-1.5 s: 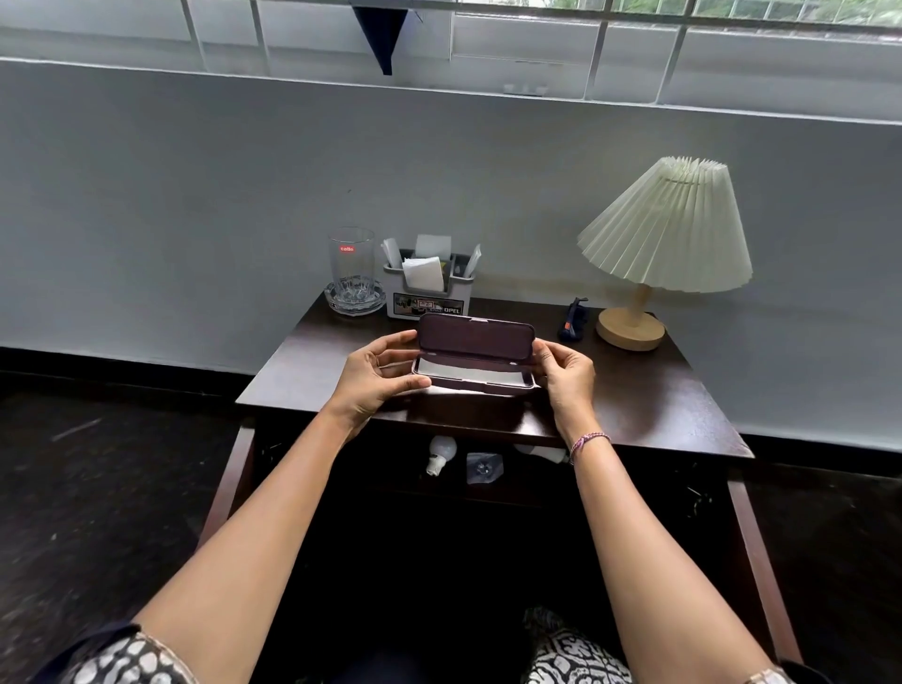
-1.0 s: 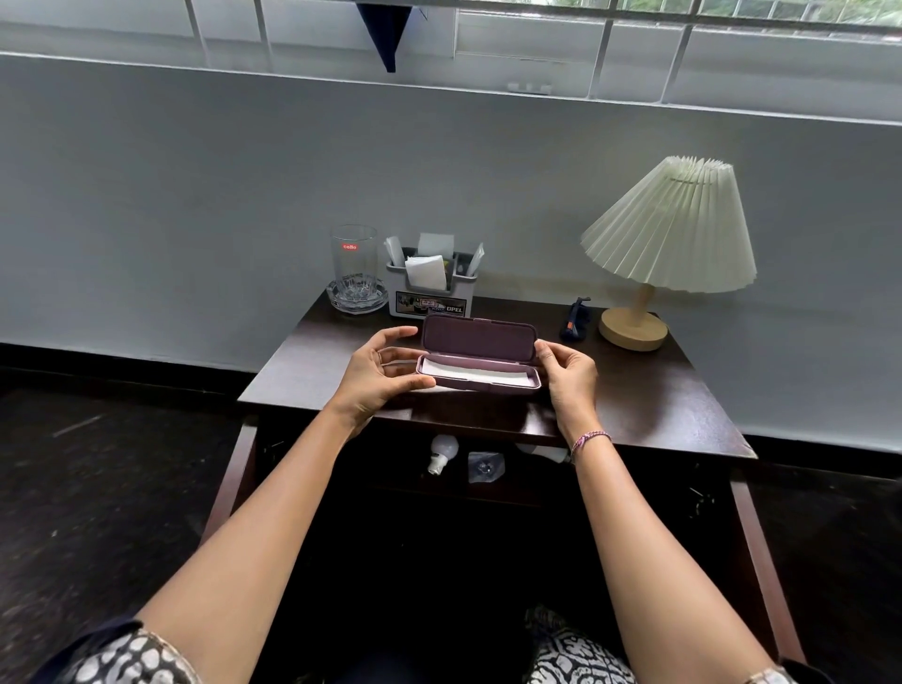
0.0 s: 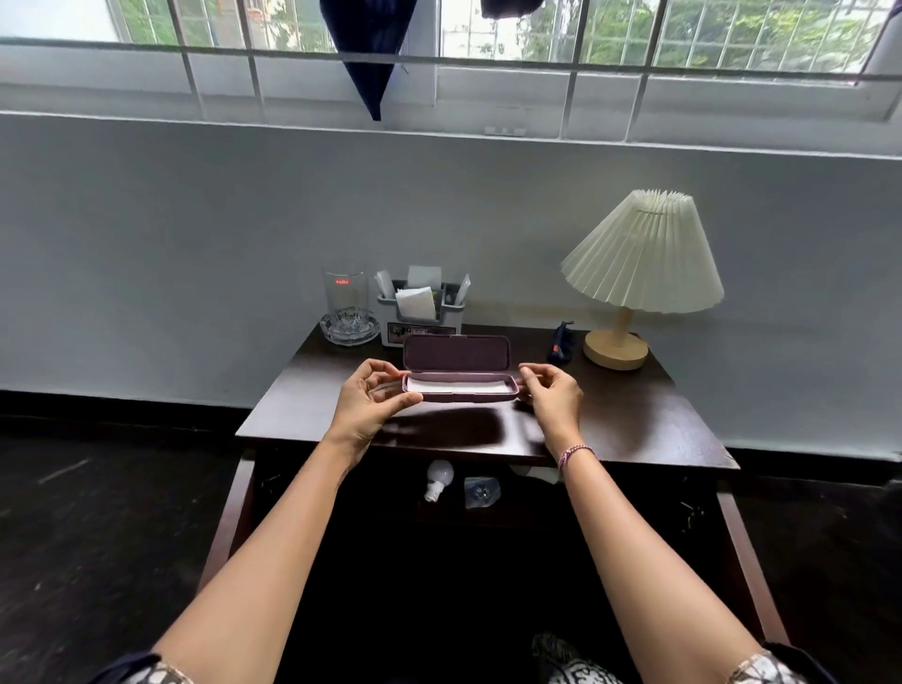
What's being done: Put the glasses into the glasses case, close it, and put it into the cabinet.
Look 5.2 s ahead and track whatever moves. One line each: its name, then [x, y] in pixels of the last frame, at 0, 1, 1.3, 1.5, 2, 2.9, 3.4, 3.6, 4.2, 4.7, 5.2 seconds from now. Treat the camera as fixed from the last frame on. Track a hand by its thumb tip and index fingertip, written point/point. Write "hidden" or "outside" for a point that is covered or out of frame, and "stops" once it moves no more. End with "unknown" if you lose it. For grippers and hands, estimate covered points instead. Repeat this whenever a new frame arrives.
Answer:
blue-framed glasses: [562, 343] [558, 336] [559, 332] [550, 335] [527, 336] [459, 365] [456, 392] [456, 393] [458, 398] [459, 396] [463, 392]
right hand: [525, 371]/[521, 372] [548, 333]/[570, 343] [553, 347]/[568, 347] [554, 341]/[573, 351] [542, 348]/[551, 349] [497, 379]/[498, 370] [493, 399]/[495, 392] [494, 398]/[493, 393] [499, 393]/[502, 365] [495, 429]/[520, 349] [492, 428]/[515, 358]

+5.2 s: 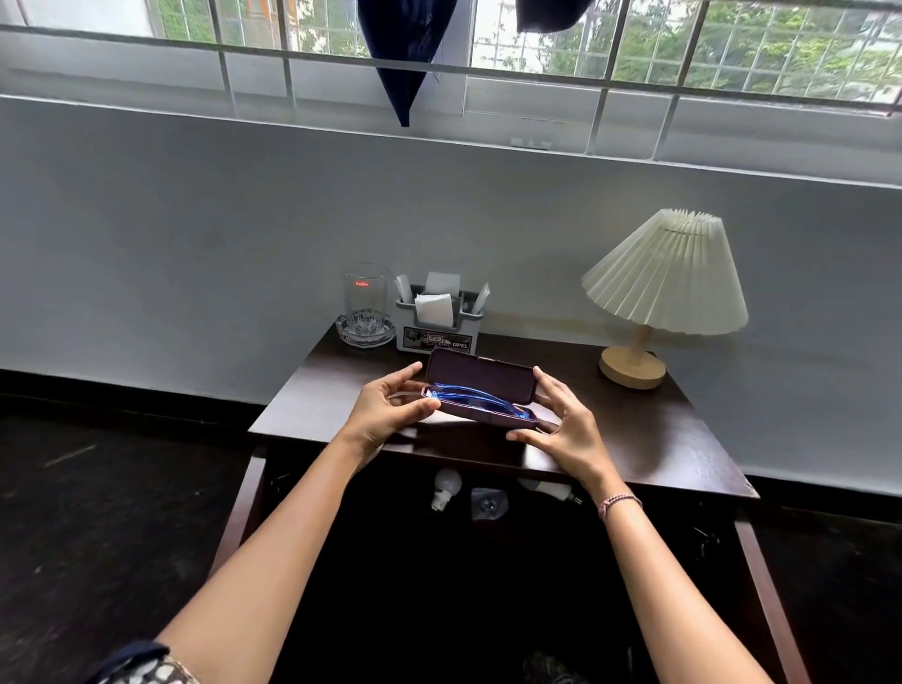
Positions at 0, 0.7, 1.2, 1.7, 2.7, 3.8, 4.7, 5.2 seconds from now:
purple glasses case: [481, 391] [482, 392] [481, 401] [482, 410] [483, 411] [480, 410] [486, 451] [515, 513]
left hand: [437, 408]/[420, 367] [436, 403]/[428, 374] [441, 392]/[434, 383] [441, 399]/[438, 390] [444, 416]/[440, 390] [443, 423]/[440, 393] [443, 492]/[453, 435] [473, 522]/[488, 490]
right hand: [507, 440]/[532, 370] [510, 430]/[539, 370] [513, 420]/[523, 388] [516, 414]/[520, 395] [516, 424]/[521, 398] [508, 432]/[509, 395] [523, 473]/[512, 437] [554, 529]/[544, 493]

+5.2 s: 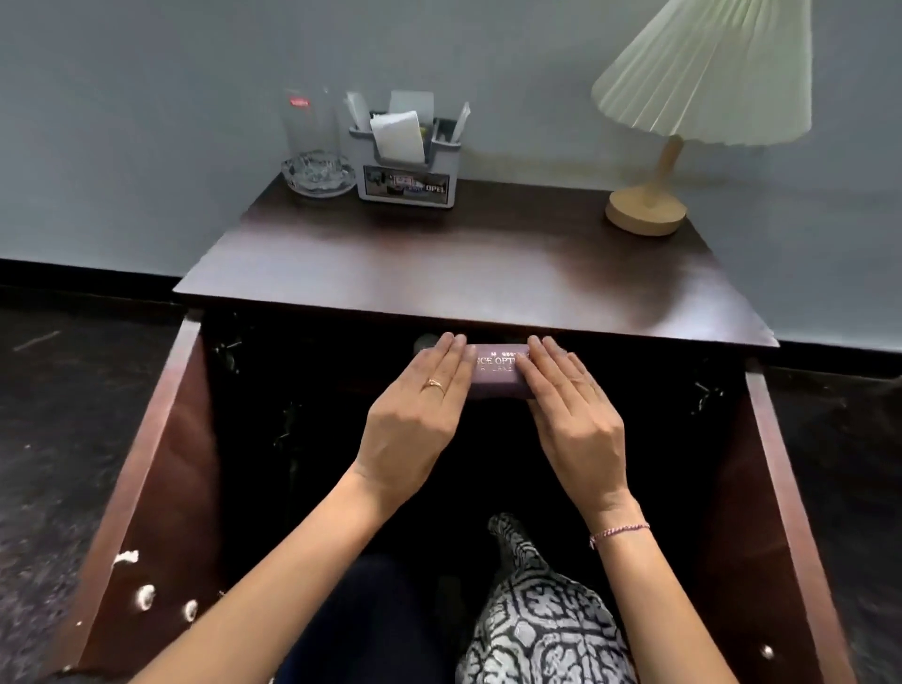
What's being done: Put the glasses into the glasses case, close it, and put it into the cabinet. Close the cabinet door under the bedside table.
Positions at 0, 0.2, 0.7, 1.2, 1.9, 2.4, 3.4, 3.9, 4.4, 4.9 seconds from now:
purple glasses case: [493, 369] [514, 384] [536, 391] [531, 378] [532, 365] [529, 358] stops
brown wooden cabinet door: [158, 501] [158, 501] [158, 501] [158, 501] [158, 501] [158, 501] [158, 501] [158, 501] [186, 486] [239, 466]
brown wooden cabinet door: [768, 536] [768, 536] [768, 536] [768, 536] [768, 536] [768, 536] [768, 536] [768, 536] [715, 522] [683, 499]
left hand: [444, 380]/[463, 346] [483, 388]/[494, 368] [507, 400]/[519, 385] [521, 403]/[514, 355] [524, 415]/[511, 354] [522, 439]/[501, 378] [467, 484]/[451, 314] outside/[225, 513] [105, 587]/[64, 623] [254, 543]/[220, 598]
right hand: [539, 386]/[529, 348] [556, 397]/[539, 363] [560, 410]/[551, 375] [537, 399]/[545, 367] [529, 421]/[549, 372] [533, 453]/[548, 414] outside/[879, 454] outside [726, 680]/[739, 643] [629, 613]/[656, 580]

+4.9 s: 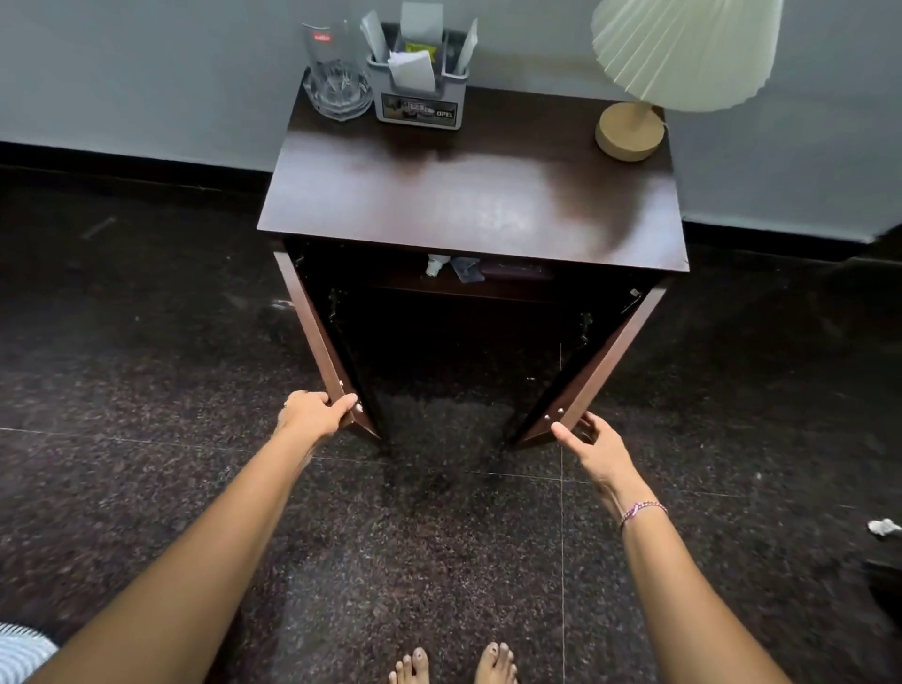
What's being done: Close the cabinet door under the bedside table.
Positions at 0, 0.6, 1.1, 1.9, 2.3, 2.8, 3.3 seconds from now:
brown wooden cabinet door: [320, 346] [344, 328] [363, 318] [385, 301] [394, 296] [389, 288] [387, 287]
brown wooden cabinet door: [598, 369] [590, 344] [573, 328] [554, 310] [546, 299] stops
left hand: [349, 392]/[333, 418] [400, 362]/[379, 381] [426, 346]/[405, 363] [433, 324]/[428, 322] [439, 307]/[432, 306] [442, 293]/[436, 290] [442, 291]/[436, 292]
right hand: [549, 426]/[572, 412] [518, 391]/[534, 391] [491, 361]/[519, 364] [498, 339]/[487, 331] [492, 316]/[487, 309] [491, 301]/[486, 295] [491, 304]/[487, 296]

